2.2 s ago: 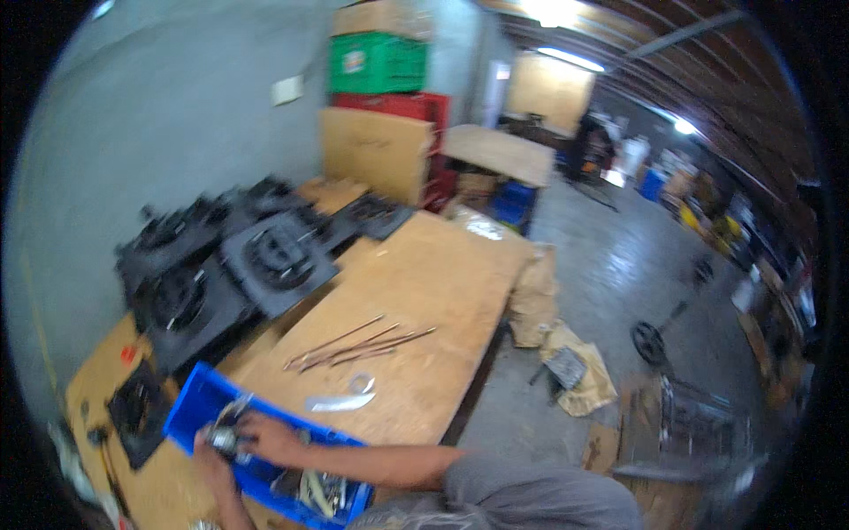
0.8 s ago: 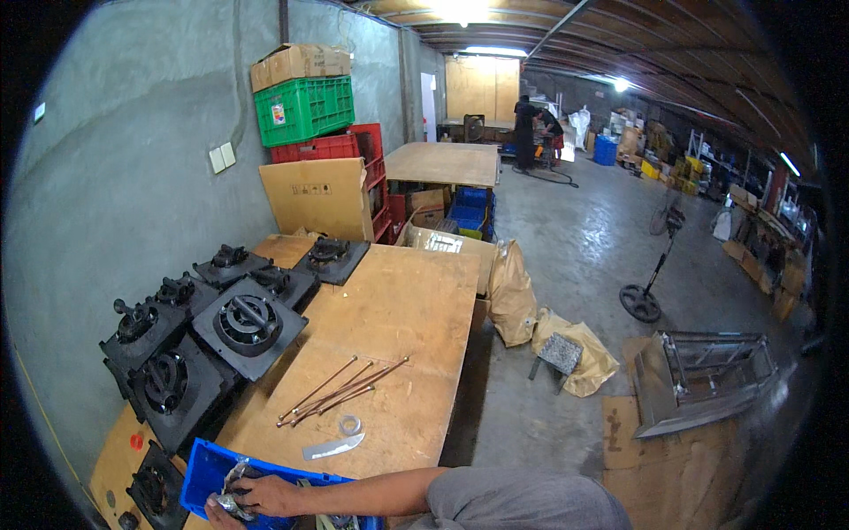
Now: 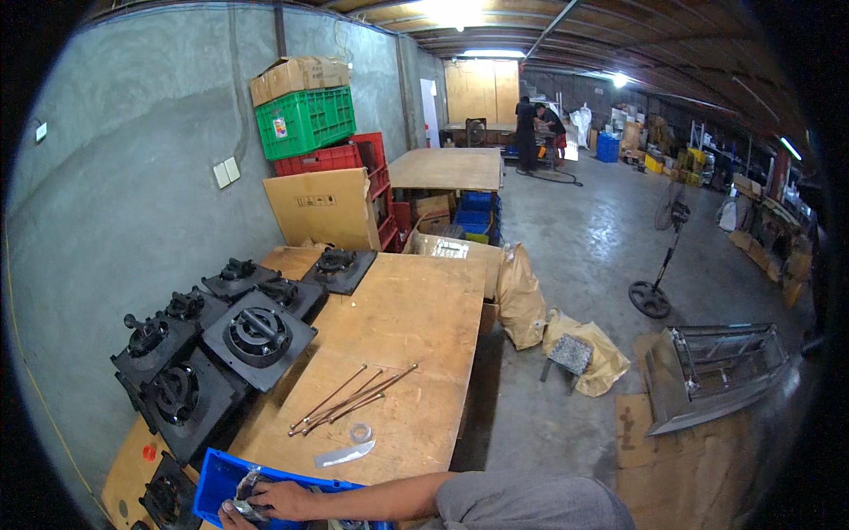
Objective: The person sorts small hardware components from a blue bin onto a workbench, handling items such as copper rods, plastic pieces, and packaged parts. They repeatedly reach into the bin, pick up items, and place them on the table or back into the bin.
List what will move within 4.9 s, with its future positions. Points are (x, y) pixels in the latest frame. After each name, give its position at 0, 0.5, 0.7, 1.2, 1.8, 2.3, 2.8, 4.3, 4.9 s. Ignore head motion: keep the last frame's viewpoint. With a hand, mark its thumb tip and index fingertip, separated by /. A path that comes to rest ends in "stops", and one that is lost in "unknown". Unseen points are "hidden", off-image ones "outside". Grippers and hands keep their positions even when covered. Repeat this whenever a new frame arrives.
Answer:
right hand: (265, 515)/(254, 503) (265, 513)/(262, 503) (275, 507)/(270, 495) (262, 510)/(251, 502) (256, 506)/(252, 499) (258, 504)/(259, 495) (269, 503)/(262, 493) (252, 503)/(250, 501) (256, 502)/(259, 499)

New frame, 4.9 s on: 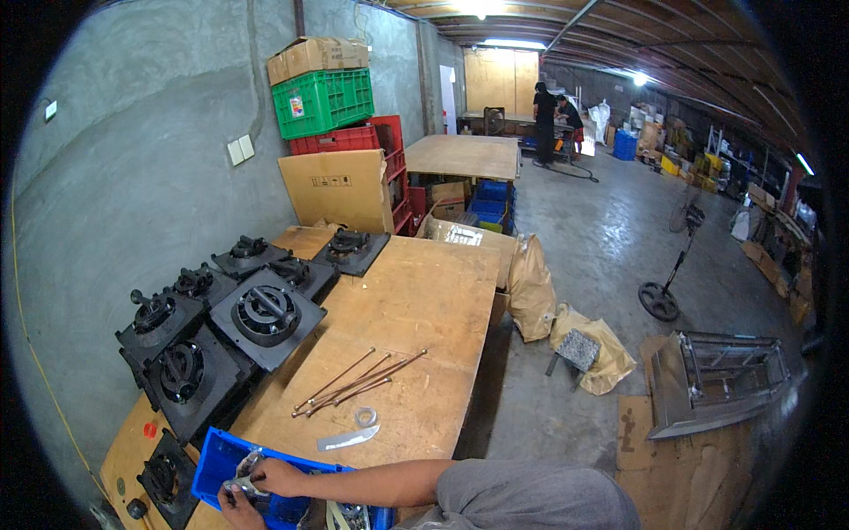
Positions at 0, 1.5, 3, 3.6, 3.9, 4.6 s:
left hand: (232, 485)/(229, 483) (231, 485)/(228, 482) (230, 497)/(228, 492) (218, 503)/(224, 500) (221, 497)/(223, 497) (229, 493)/(228, 494)
right hand: (255, 486)/(259, 482) (283, 481)/(282, 473) (250, 495)/(245, 488) (263, 490)/(265, 484) (271, 482)/(270, 477) (295, 433)/(290, 429)

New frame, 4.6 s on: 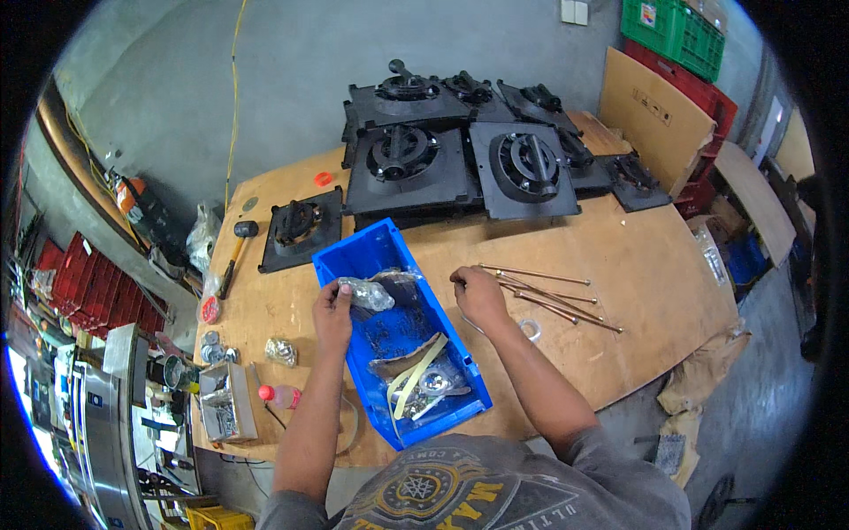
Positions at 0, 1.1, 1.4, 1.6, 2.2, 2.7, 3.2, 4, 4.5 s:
right hand: (460, 287)/(458, 280) (438, 287)/(440, 283) (377, 306)/(375, 299) (368, 302)/(373, 301) (372, 305)/(377, 303) (376, 305)/(383, 297) (373, 308)/(375, 297) (369, 303)/(371, 301) (365, 309)/(369, 304)

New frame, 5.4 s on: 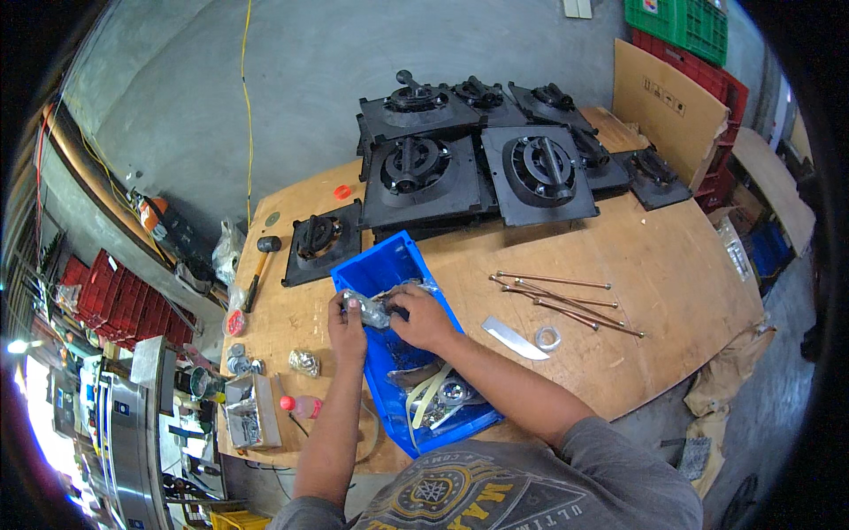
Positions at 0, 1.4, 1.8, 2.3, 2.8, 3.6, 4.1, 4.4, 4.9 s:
small clear plastic bag of metal fittings: (367, 310) (379, 309) (380, 308) (380, 311) (377, 308) (383, 311) (376, 305) (387, 312) (394, 311)
left hand: (353, 299)/(347, 291) (365, 304)/(364, 307) (361, 302)/(367, 307) (357, 304)/(362, 310) (358, 304)/(360, 307) (358, 303)/(364, 312) (349, 301)/(358, 309) (362, 303)/(365, 313) (374, 307)/(374, 316)
right hand: (393, 317)/(388, 302) (392, 319)/(391, 308) (395, 315)/(394, 304) (396, 319)/(390, 310) (393, 317)/(395, 313) (394, 319)/(398, 315) (410, 307)/(404, 294) (396, 323)/(393, 319) (398, 316)/(397, 317)

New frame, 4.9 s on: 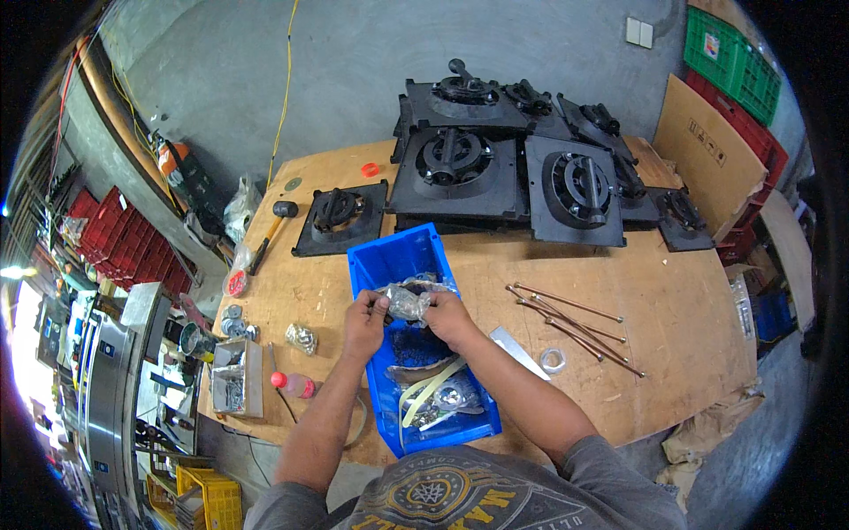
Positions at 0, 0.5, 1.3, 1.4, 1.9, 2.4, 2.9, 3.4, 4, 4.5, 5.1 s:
small clear plastic bag of metal fittings: (406, 303) (403, 300) (403, 303) (403, 303) (408, 301) (393, 290) (382, 293) (398, 293) (395, 311) (394, 318) (436, 317)
left hand: (387, 297)/(384, 305) (381, 292)/(381, 301) (386, 298)/(383, 301) (386, 297)/(384, 301) (390, 296)/(388, 295) (379, 288)/(373, 283) (366, 288)/(357, 283) (388, 299)/(382, 277) (381, 295)/(386, 296) (400, 331)/(382, 318) (427, 324)/(419, 320)
right hand: (409, 310)/(408, 310) (412, 303)/(408, 299) (411, 314)/(413, 309) (412, 314)/(413, 309) (408, 314)/(406, 315) (390, 296)/(399, 301) (389, 304)/(397, 308) (406, 302)/(402, 295) (404, 321)/(401, 303) (407, 337)/(404, 316) (435, 319)/(436, 312)

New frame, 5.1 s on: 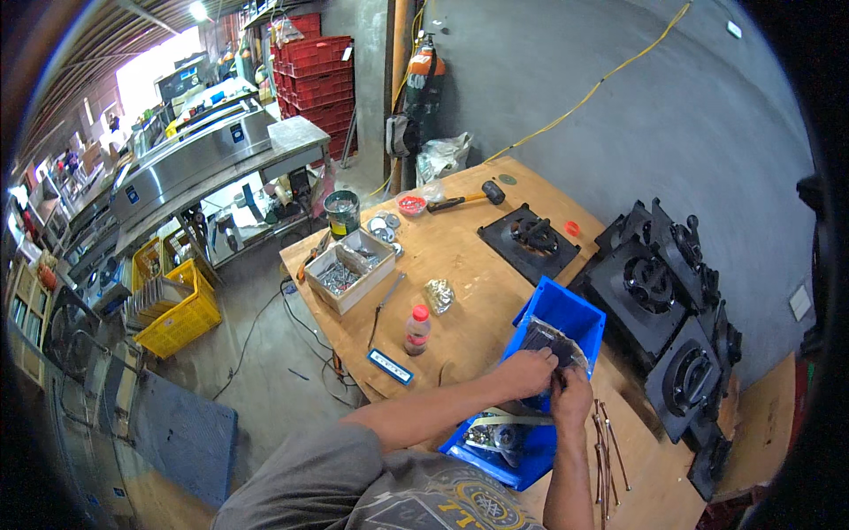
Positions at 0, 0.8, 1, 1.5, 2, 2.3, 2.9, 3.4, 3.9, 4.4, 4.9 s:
small clear plastic bag of metal fittings: (557, 378) (568, 374) (554, 381) (443, 454) (306, 518) (313, 526) outside outside (306, 524) outside outside
left hand: (548, 377)/(543, 369) (557, 372)/(550, 365) (552, 381)/(542, 366) (442, 454)/(448, 437) (304, 517)/(308, 510) (311, 527)/(313, 517) outside/(317, 523) outside/(311, 520) (310, 523)/(308, 513) outside/(307, 527) outside
right hand: (555, 378)/(559, 374) (565, 373)/(568, 373) (563, 378)/(567, 379) (455, 448)/(458, 444) (380, 516)/(390, 516) (397, 506)/(405, 504) (477, 460)/(483, 465) (475, 466)/(483, 470) (465, 467)/(474, 471) (464, 451)/(473, 452) (474, 465)/(479, 461)

